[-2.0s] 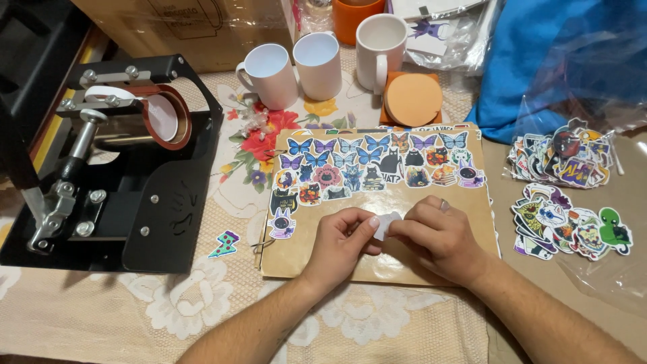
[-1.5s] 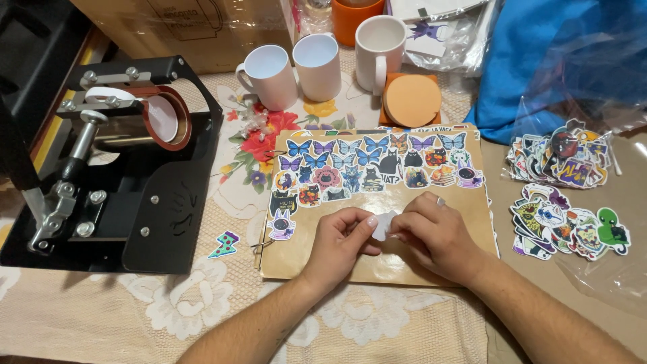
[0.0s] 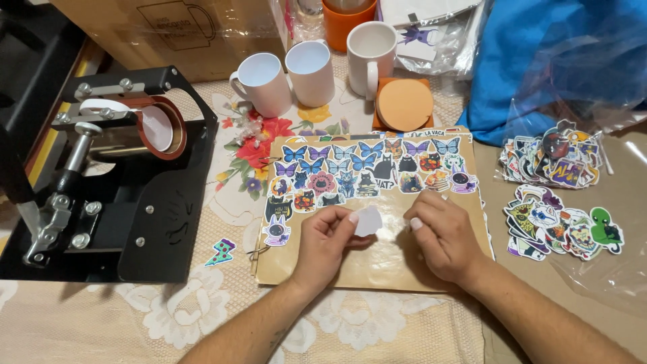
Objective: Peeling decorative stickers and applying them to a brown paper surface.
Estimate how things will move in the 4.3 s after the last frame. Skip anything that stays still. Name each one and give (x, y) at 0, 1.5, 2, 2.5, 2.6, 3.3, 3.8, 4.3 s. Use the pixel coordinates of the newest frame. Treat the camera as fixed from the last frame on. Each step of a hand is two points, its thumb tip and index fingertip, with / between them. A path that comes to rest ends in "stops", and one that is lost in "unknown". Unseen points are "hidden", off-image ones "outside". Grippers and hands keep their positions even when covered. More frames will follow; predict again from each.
pale floral skull sticker: (367, 220) (560, 224) stops
purple teacup sticker: (276, 232) (276, 232) (277, 226) (279, 221) (289, 220) (384, 208) (391, 219) (383, 215)
left hand: (355, 215)/(362, 219) (279, 247)/(283, 215) (288, 245)/(286, 238) (275, 237)/(273, 240) (278, 231)/(270, 237) (377, 215)/(375, 206) (384, 217)/(388, 218) (378, 219)/(389, 215)
right hand: (415, 216)/(407, 229) (317, 198)/(300, 187) (304, 249)/(310, 246) (298, 252)/(304, 247) (297, 253)/(301, 247) (390, 215)/(396, 191) (397, 218)/(398, 213) (391, 222)/(388, 219)

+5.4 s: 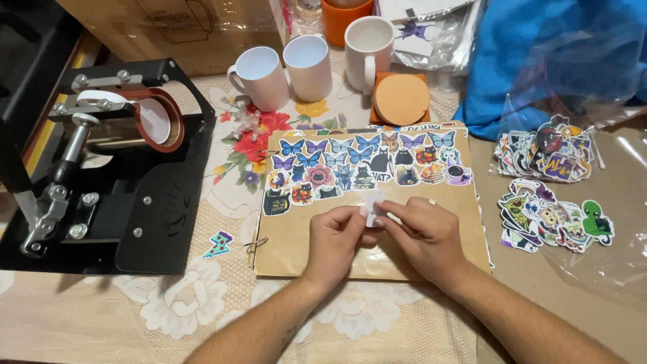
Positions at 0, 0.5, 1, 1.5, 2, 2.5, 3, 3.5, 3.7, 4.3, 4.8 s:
purple teacup sticker: (372, 208) (367, 202) (390, 214) (569, 208) (555, 216) stops
black cat with orange pumpkins sticker: (301, 193) (301, 193) (301, 193) (301, 193) (301, 193) (301, 193) hidden hidden hidden (308, 174) (369, 203)
left hand: (368, 211)/(378, 215) (357, 202)/(369, 206) (373, 221)/(383, 211) (274, 201)/(274, 192) (286, 206)/(284, 212) (302, 209)/(293, 203) (315, 209)/(303, 197) (306, 202)/(307, 195) (301, 199)/(301, 195) (296, 173)/(300, 165) (363, 210)/(365, 194)
right hand: (382, 217)/(380, 209) (416, 200)/(402, 203) (409, 197)/(396, 213) (576, 197)/(590, 205) (342, 217)/(321, 197) (330, 215)/(320, 202) (337, 209)/(329, 203) (336, 211)/(324, 198) (334, 210)/(322, 197) (343, 192)/(331, 176) (379, 211)/(380, 204)

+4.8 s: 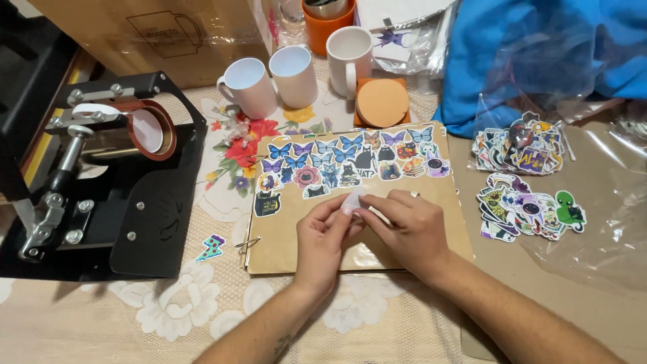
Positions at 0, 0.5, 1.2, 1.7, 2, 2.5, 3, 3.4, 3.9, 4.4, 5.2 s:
black cat with orange pumpkins sticker: (353, 201) (351, 209) (350, 211) (346, 212) (350, 211) (349, 215) (347, 211) (337, 212) (358, 221) (390, 238) (520, 210)
left hand: (348, 209)/(350, 194) (346, 211)/(350, 201) (342, 211)/(347, 205) (342, 210)/(347, 203) (342, 211)/(348, 205) (340, 214)/(348, 212) (339, 211)/(347, 208) (345, 211)/(335, 208) (352, 228)/(360, 217) (377, 250)/(396, 241) (272, 221)/(263, 222)
right hand: (362, 209)/(363, 202) (359, 208)/(357, 210) (359, 210)/(361, 216) (362, 212)/(348, 203) (361, 212)/(354, 215) (358, 220)/(356, 220) (365, 217)/(359, 217) (367, 213)/(363, 215) (403, 184)/(409, 213) (399, 201)/(386, 225) (534, 208)/(549, 224)

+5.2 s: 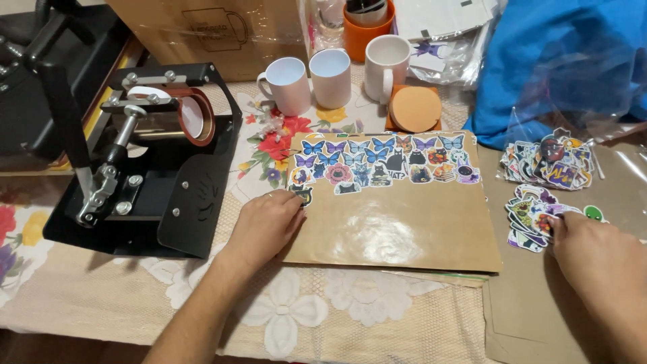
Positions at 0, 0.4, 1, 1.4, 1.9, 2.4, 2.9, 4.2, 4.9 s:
small black cat sticker: (347, 188) (347, 188) (347, 188) (347, 188) (359, 185) (357, 185) (376, 164) (398, 208) (396, 205)
left hand: (303, 213)/(294, 213) (327, 203)/(327, 206) (351, 198)/(353, 181) (350, 198)/(354, 184) (350, 189)/(354, 181) (348, 187)/(348, 187) (374, 167)/(372, 176) (389, 212)/(392, 210) (383, 203)/(386, 202)
right hand: (559, 222)/(574, 239) (457, 193)/(446, 179) (374, 182)/(364, 175) (375, 184)/(365, 177) (372, 183)/(363, 179) (373, 183)/(364, 179) (382, 164)/(378, 174) (402, 219)/(400, 214) (409, 217)/(407, 212)

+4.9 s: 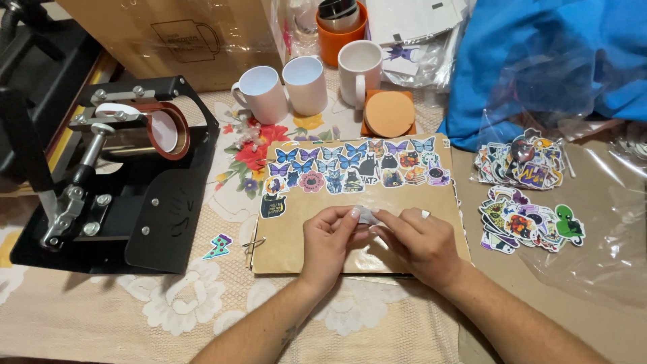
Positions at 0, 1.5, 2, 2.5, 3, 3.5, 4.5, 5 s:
small black cat sticker: (366, 215) (390, 217) (456, 221) (522, 226) stops
black cat mug sticker with gold lettering: (273, 206) (273, 206) (273, 206) (273, 206) (273, 206) (300, 209) (365, 216) (363, 222)
left hand: (358, 212)/(362, 210) (388, 219)/(385, 216) (505, 237)/(522, 219) (268, 217)/(270, 210) (273, 217)/(274, 212) (275, 213)/(279, 202) (363, 224)/(366, 210) (360, 227)/(371, 225)
right hand: (382, 225)/(379, 220) (384, 258)/(387, 233) (448, 283)/(422, 281) (452, 182)/(437, 173) (411, 201)/(400, 188) (368, 231)/(358, 219) (370, 230)/(372, 218) (370, 229)/(371, 227)

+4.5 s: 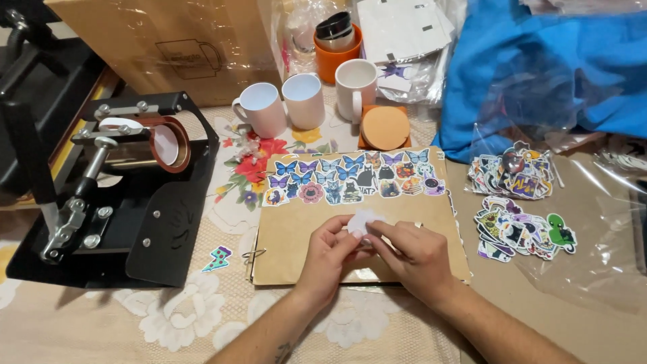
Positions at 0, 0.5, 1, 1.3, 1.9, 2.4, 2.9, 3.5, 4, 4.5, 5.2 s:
black cat mug sticker with gold lettering: (364, 224) (363, 231) (360, 235) (360, 233) (360, 239) (356, 229) (405, 268) (473, 253) (523, 242) stops
left hand: (362, 233)/(364, 220) (359, 236)/(370, 234) (351, 231)/(362, 232) (356, 234)/(365, 230) (356, 235)/(365, 231) (354, 235)/(347, 220) (403, 278)/(406, 273) (344, 206)/(339, 213) (352, 202)/(351, 200) (354, 208)/(350, 202) (366, 207)/(352, 198)
right hand: (369, 238)/(371, 227) (369, 238)/(370, 236) (373, 247)/(374, 238) (368, 247)/(366, 238) (374, 244)/(374, 244) (417, 210)/(412, 223) (437, 245)/(419, 261) (486, 227)/(509, 216) (375, 213)/(374, 203) (380, 215)/(368, 203) (385, 212)/(375, 201)

